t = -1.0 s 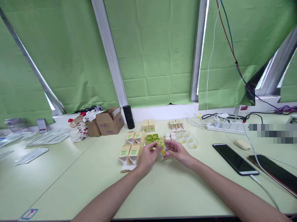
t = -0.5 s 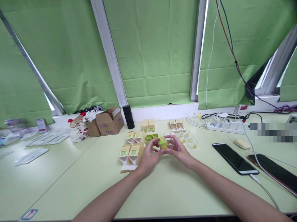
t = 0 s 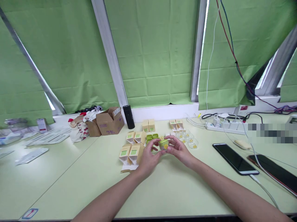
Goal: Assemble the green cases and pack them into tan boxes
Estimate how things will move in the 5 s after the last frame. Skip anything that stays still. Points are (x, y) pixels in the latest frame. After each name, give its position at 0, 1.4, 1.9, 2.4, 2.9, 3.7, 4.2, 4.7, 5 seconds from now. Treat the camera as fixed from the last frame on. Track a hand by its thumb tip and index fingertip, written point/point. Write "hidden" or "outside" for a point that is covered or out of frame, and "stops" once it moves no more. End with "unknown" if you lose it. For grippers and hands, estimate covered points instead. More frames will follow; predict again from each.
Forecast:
green case with clear cover: (164, 145) (165, 142) (163, 144) (162, 144) (165, 154) stops
small tan box: (173, 125) (173, 125) (173, 125) (173, 125) (173, 125) (173, 125) (172, 124) (165, 119) (161, 121)
left hand: (165, 150)/(161, 141) (163, 148)/(159, 138) (165, 149)/(162, 139) (164, 147)/(160, 139) (167, 160)/(165, 149) (166, 155)/(163, 147) (160, 148)/(161, 147) (151, 140)/(153, 136) (152, 135)/(153, 134)
right hand: (167, 147)/(165, 139) (170, 145)/(169, 135) (164, 152)/(167, 136) (170, 149)/(168, 147) (175, 142)/(172, 142) (171, 127)/(173, 132) (170, 127)/(173, 131) (170, 127)/(167, 123) (170, 135)/(163, 128)

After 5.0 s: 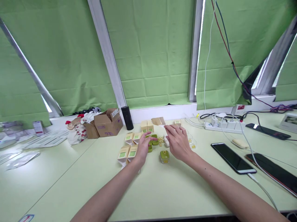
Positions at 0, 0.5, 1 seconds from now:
small tan box: (158, 121) (151, 131) (155, 134)
left hand: (151, 136)/(152, 135) (153, 129)/(153, 129) (161, 142)/(153, 133)
right hand: (168, 136)/(161, 129) (167, 150)/(161, 150) (172, 143)/(166, 137)

